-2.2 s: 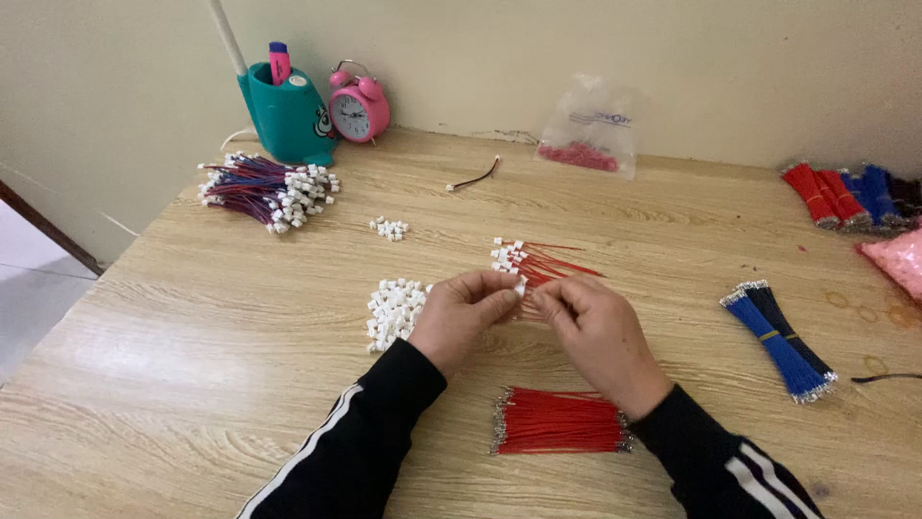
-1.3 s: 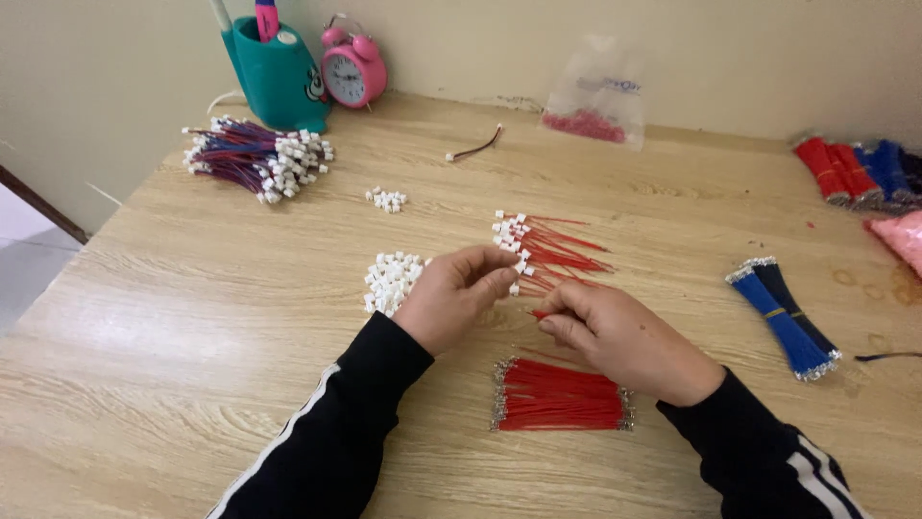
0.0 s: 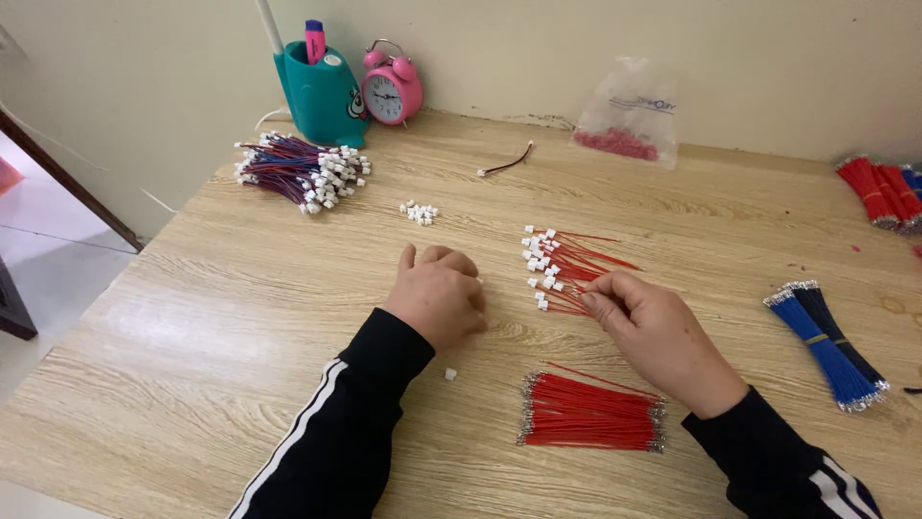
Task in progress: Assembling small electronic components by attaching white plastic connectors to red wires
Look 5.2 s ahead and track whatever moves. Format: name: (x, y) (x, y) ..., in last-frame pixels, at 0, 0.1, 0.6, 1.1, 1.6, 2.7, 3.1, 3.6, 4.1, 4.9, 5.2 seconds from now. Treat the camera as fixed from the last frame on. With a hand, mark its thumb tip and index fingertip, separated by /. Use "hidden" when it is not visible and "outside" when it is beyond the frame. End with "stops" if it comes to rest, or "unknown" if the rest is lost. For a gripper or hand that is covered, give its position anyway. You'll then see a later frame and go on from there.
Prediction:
white plastic connector: hidden hidden hidden hidden hidden hidden (485, 282) (485, 282) (490, 281) (550, 287) (549, 288)
left hand: (487, 325)/(482, 309) (481, 318)/(479, 307) (562, 301)/(562, 297) (541, 288)/(550, 289) (541, 280)/(552, 286) (557, 291)/(561, 293) (471, 257)/(479, 237) (408, 265)/(405, 244) (492, 284)/(487, 280) (537, 275)/(552, 281) (538, 275)/(551, 282)
right hand: (590, 294)/(583, 301) (590, 295)/(581, 301) (580, 302)/(575, 301) (580, 295)/(573, 299) (578, 302)/(572, 306) (573, 305)/(570, 312) (586, 282)/(582, 279) (590, 278)/(576, 272) (583, 290)/(578, 285) (576, 300)/(572, 308) (577, 302)/(573, 311)

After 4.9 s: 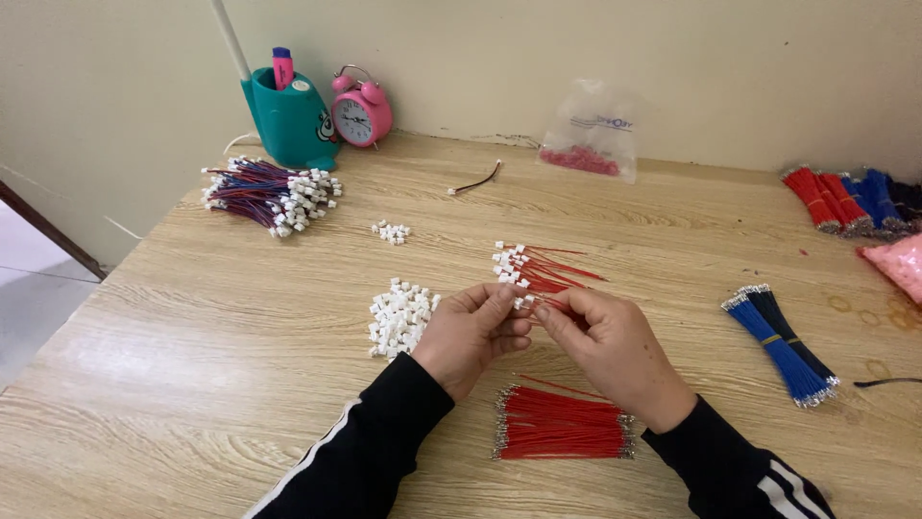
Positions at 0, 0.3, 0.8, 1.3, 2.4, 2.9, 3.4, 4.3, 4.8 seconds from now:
left hand: (508, 290)/(523, 296) (509, 291)/(522, 297) (508, 291)/(520, 295) (518, 296)/(525, 296) (450, 306)/(439, 297) (444, 290)/(437, 294) (518, 301)/(524, 294) (526, 302)/(531, 294) (515, 301)/(525, 290)
right hand: (545, 314)/(542, 321) (546, 316)/(542, 325) (548, 317)/(545, 325) (548, 320)/(544, 324) (559, 295)/(554, 301) (551, 298)/(544, 305) (537, 307)/(531, 312) stops

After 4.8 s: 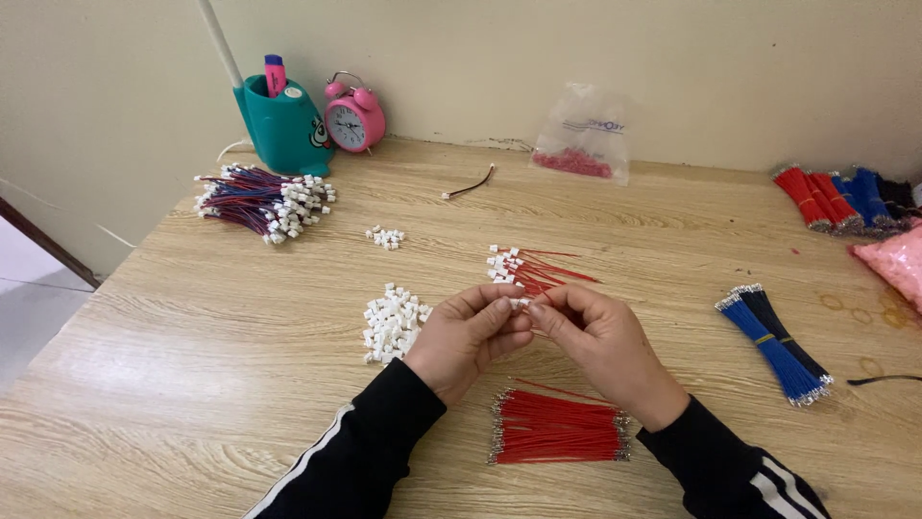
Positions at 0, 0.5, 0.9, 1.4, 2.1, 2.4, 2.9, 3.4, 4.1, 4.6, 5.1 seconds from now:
small bunch of red wires: (542, 301) (545, 301) (548, 304) (541, 307) (561, 284) (553, 290) (540, 303) (538, 304) (531, 307) (535, 294) hidden
single red wire: (559, 392) (559, 392) (559, 392) (559, 392) (559, 392) (559, 392) (559, 392) (559, 392) (559, 392) (559, 392) (532, 379)
left hand: (509, 304)/(519, 293) (509, 303)/(523, 291) (509, 306)/(521, 294) (515, 309)/(524, 300) (444, 328)/(441, 306) (449, 321)/(443, 315) (515, 305)/(524, 297) (508, 299)/(517, 301) (515, 300)/(523, 307) (519, 295)/(521, 289) (434, 332)/(434, 316)
right hand: (533, 304)/(525, 308) (544, 311)/(540, 317) (542, 314)/(546, 317) (532, 314)/(532, 319) (559, 284)/(549, 290) (552, 295)/(549, 296) (542, 309)/(535, 310) (539, 313)/(536, 314) (537, 315)/(541, 316) (539, 299)/(536, 297) (535, 380)/(540, 375)

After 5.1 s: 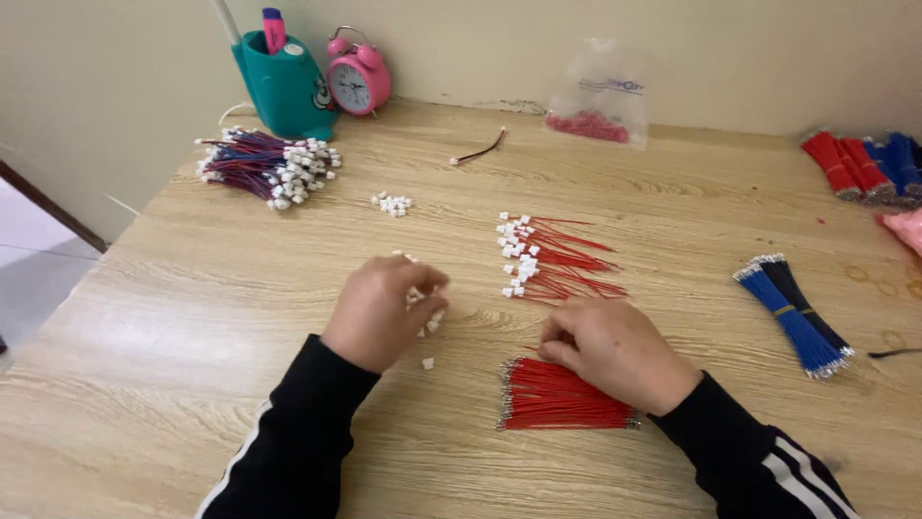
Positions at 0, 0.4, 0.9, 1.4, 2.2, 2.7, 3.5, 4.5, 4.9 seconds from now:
single red wire: (545, 347) (546, 320) (553, 297) (545, 252) (541, 273) (537, 276) (540, 278) hidden hidden
small bunch of red wires: hidden hidden hidden hidden hidden hidden hidden (541, 365) (547, 303)
left hand: (443, 301)/(443, 284) (445, 316)/(439, 305) (435, 299)/(430, 292) (503, 261)/(490, 259) (513, 279)/(511, 266) (512, 282)/(508, 269) (521, 283)/(523, 267) (440, 302)/(446, 280) (442, 364)/(430, 352)
right hand: (546, 349)/(551, 345) (551, 328)/(561, 327) (558, 307)/(555, 303) (546, 270)/(528, 255) (540, 278)/(544, 290) (541, 280)/(553, 301) (542, 282)/(550, 299) (541, 368)/(559, 365) (556, 311)/(548, 309)

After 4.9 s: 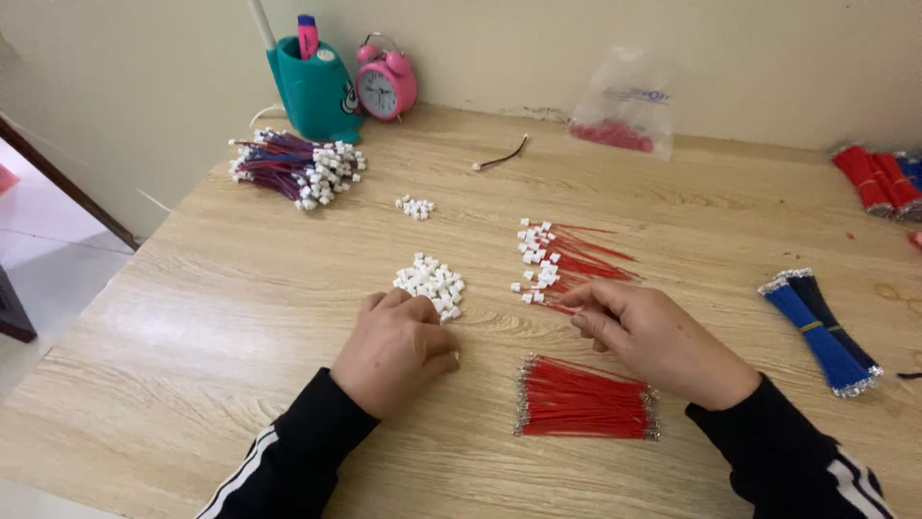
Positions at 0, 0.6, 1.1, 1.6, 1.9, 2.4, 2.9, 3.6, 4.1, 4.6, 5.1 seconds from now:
small bunch of red wires: (565, 308) (581, 281) (571, 287) (581, 278) (579, 277) (578, 278) (577, 280) (591, 256) (588, 259) (570, 276) (566, 282)
white plastic connector: (455, 356) (555, 280) (553, 281) (549, 288) (553, 282) (545, 283) (549, 285) hidden hidden hidden hidden
left hand: (458, 365)/(447, 353) (545, 289)/(550, 283) (552, 286)/(550, 298) (545, 294)/(549, 278) (546, 289)/(551, 276) (535, 281)/(539, 271) (539, 281)/(546, 274) (485, 268)/(486, 241) (459, 319)/(456, 307) (529, 280)/(537, 268) (547, 287)/(548, 289)
right hand: (574, 317)/(565, 314) (584, 289)/(581, 299) (571, 294)/(569, 297) (582, 286)/(574, 291) (579, 286)/(575, 294) (573, 285)/(571, 295) (571, 287)/(573, 289) (589, 261)/(581, 263) (595, 268)/(588, 266) (571, 278)/(563, 288) (562, 291)/(551, 294)

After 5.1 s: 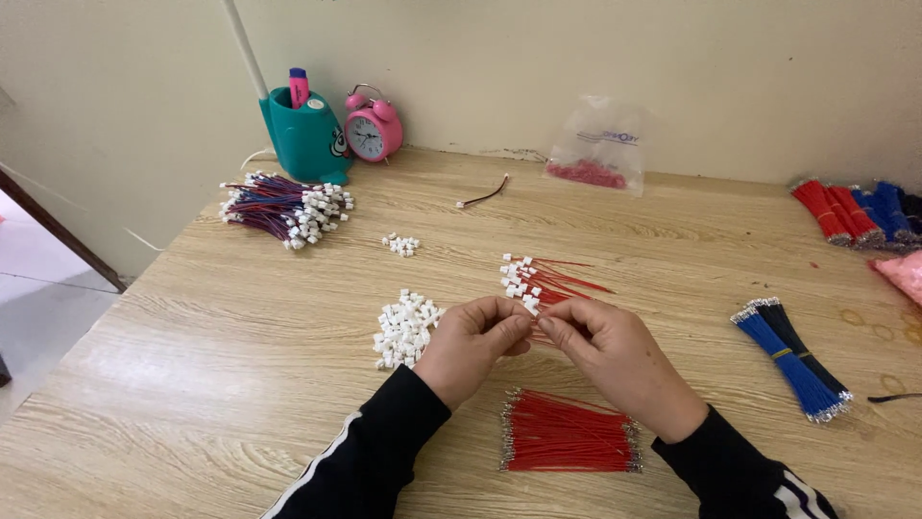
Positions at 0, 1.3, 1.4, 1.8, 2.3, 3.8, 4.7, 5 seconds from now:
small bunch of red wires: (546, 316) (551, 316) (552, 316) (549, 326) (567, 290) (545, 320) (534, 328) (533, 329)
white plastic connector: (532, 316) (526, 325) (527, 326) (533, 335) hidden hidden hidden hidden
left hand: (529, 320)/(530, 323) (541, 336)/(532, 312) (541, 337)/(533, 313) (541, 347)/(537, 326) (451, 327)/(452, 298) (517, 328)/(517, 311) (512, 328)/(518, 313) (520, 330)/(524, 315)
right hand: (542, 325)/(533, 328) (549, 331)/(549, 331) (551, 333)/(550, 334) (544, 336)/(544, 336) (574, 299)/(563, 294) (545, 330)/(539, 327) (540, 336)/(538, 335) (535, 337)/(537, 338)

